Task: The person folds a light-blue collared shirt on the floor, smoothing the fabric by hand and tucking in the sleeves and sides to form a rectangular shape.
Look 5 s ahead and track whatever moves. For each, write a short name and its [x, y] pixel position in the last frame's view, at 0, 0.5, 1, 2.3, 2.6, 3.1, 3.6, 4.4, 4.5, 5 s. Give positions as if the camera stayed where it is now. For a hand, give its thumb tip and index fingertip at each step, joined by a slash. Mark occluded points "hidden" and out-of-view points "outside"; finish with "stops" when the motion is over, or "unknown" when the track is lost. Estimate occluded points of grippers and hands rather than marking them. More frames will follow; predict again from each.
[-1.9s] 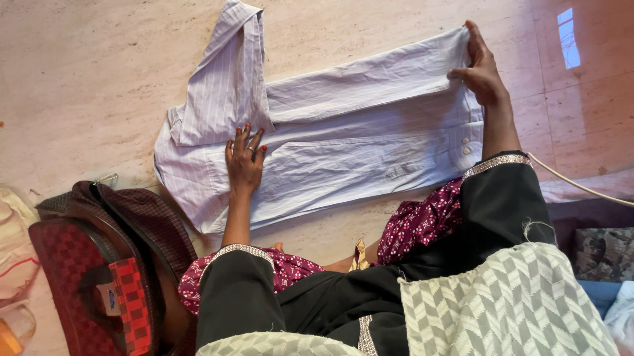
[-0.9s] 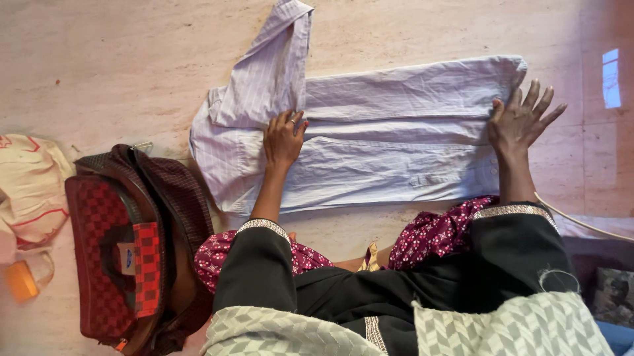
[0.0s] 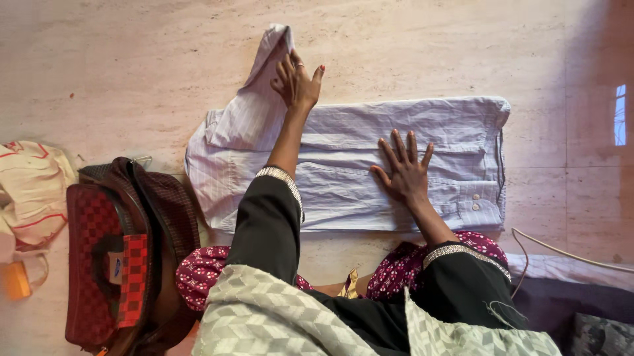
light-blue collared shirt: [347, 165] [359, 169] [367, 161] [379, 151] [371, 154] [362, 172] [336, 179] [332, 152] [329, 152] [322, 159]
left hand: [322, 74]/[291, 56] [356, 187]/[325, 166] [357, 219]/[350, 190] [358, 201]/[350, 192] [357, 205]/[353, 196] [366, 205]/[350, 171] [283, 169]/[281, 158] [250, 110]/[227, 104] [242, 106]/[229, 95] [233, 103]/[214, 86]
right hand: [373, 169]/[382, 139] [375, 157]/[376, 146] [357, 192]/[363, 172] [356, 196]/[352, 178] [357, 196]/[356, 175] [351, 179]/[354, 162] [324, 186]/[293, 174] [336, 207]/[305, 184] [340, 208]/[313, 183] [329, 223]/[307, 192]

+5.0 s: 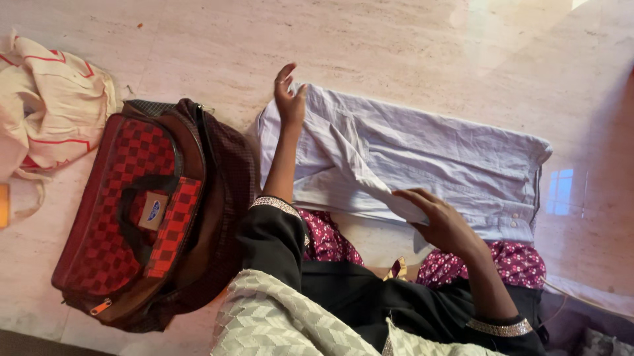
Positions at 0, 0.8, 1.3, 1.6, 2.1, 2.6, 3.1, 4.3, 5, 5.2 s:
light-blue collared shirt: [401, 166] [404, 175] [401, 174] [404, 171] [403, 175] [411, 172] [421, 172] [416, 171] [424, 170] [422, 173]
left hand: [311, 91]/[299, 69] [390, 183]/[393, 167] [371, 153]/[379, 142] [299, 123]/[313, 112] [306, 116]/[304, 109] [307, 123]/[311, 123] [308, 113]/[307, 114] [295, 118]/[301, 117] [299, 119]/[307, 118] [302, 118]/[304, 116]
right hand: [406, 229]/[391, 194] [427, 209]/[425, 186] [464, 210]/[462, 197] [470, 284]/[446, 266] [490, 305]/[461, 283] outside [608, 194]/[617, 182] [507, 312]/[470, 282] [585, 253]/[585, 246] outside

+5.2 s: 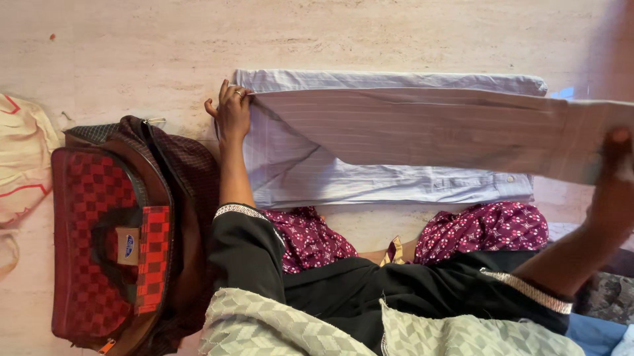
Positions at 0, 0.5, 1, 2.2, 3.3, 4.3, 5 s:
light-blue collared shirt: [381, 136] [379, 134] [372, 123] [330, 121] stops
left hand: [247, 96]/[249, 94] [266, 86]/[252, 63] [366, 167]/[370, 133] [361, 149]/[347, 126] [360, 171]/[355, 145] stops
right hand: [616, 140]/[609, 143] [519, 97]/[534, 94] [533, 106]/[543, 117] [398, 125]/[411, 105] [380, 92]/[387, 89] [380, 83]/[367, 84] [351, 55]/[348, 55]

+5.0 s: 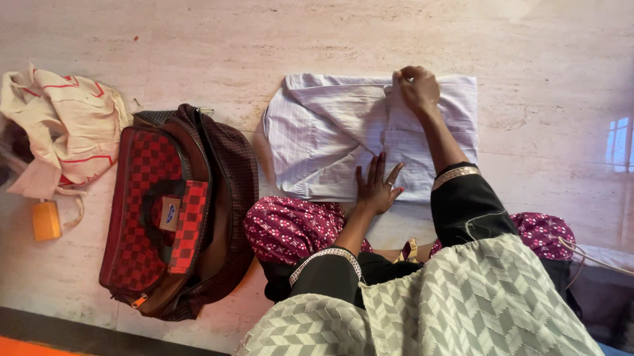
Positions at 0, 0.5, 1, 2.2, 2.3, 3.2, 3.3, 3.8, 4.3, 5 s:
light-blue collared shirt: [374, 138] [376, 136] [375, 136] [372, 140] [369, 138] [368, 135] [367, 137] [360, 135] [361, 134] [420, 122]
left hand: [403, 189]/[400, 162] [404, 188]/[401, 161] [404, 187]/[400, 162] [403, 149]/[409, 139] [386, 128]/[393, 111] [364, 82]/[360, 73] [359, 91]/[352, 85] [343, 137]/[326, 126] [299, 162]/[280, 175] [431, 199]/[431, 172]
right hand: [405, 74]/[402, 74] [403, 101]/[415, 93] [389, 133]/[386, 126] [416, 171]/[426, 142] [423, 174]/[430, 143] [388, 180]/[403, 146] [384, 185]/[397, 149] [379, 191]/[380, 163] [376, 196]/[374, 169] [443, 185]/[466, 167]

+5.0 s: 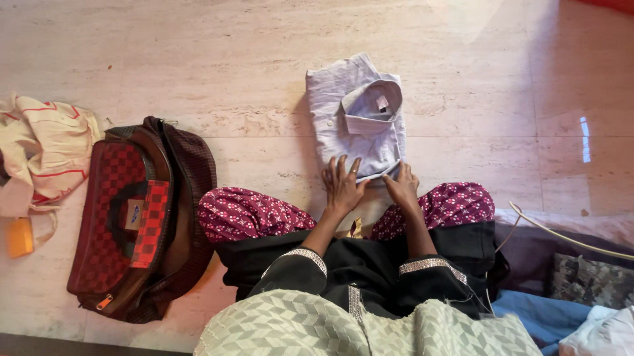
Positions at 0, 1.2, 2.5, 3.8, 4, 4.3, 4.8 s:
light-blue collared shirt: [357, 124] [343, 157] [342, 152] stops
left hand: [371, 186]/[366, 162] [294, 137]/[280, 134] [288, 129]/[287, 127] [294, 125]/[291, 124] [293, 125]/[290, 125] [295, 126]/[291, 125] [300, 113]/[301, 110]
right hand: [385, 177]/[405, 160] [406, 159]/[411, 155] [404, 152]/[405, 147] [420, 142]/[418, 144] [407, 149]/[409, 147] [413, 151]/[417, 139] [402, 155]/[405, 149]

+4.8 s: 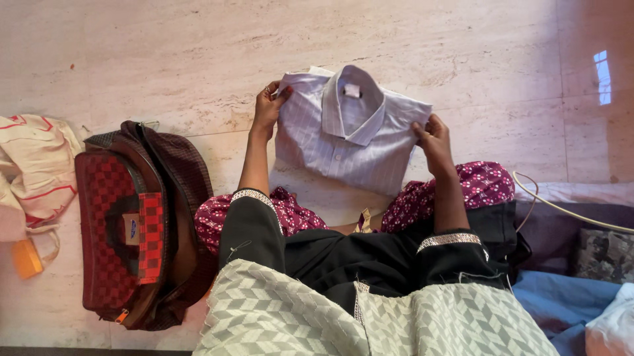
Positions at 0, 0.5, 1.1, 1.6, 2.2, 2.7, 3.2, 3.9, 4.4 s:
light-blue collared shirt: [349, 131] [361, 119] [354, 125] [349, 126] [356, 129] stops
left hand: [290, 89]/[291, 84] [312, 103]/[289, 91] [316, 127]/[293, 102] [323, 128]/[309, 103] [340, 139]/[325, 116] [353, 148]/[346, 124] [351, 149]/[347, 127] [335, 145]/[322, 125] [329, 140]/[316, 121]
right hand: [411, 126]/[414, 117] [405, 134]/[431, 128] [384, 124]/[389, 101] [383, 123]/[396, 99] [364, 139]/[380, 110] [355, 150]/[360, 123] [353, 150]/[361, 126] [386, 124]/[392, 110] [384, 120]/[393, 95]

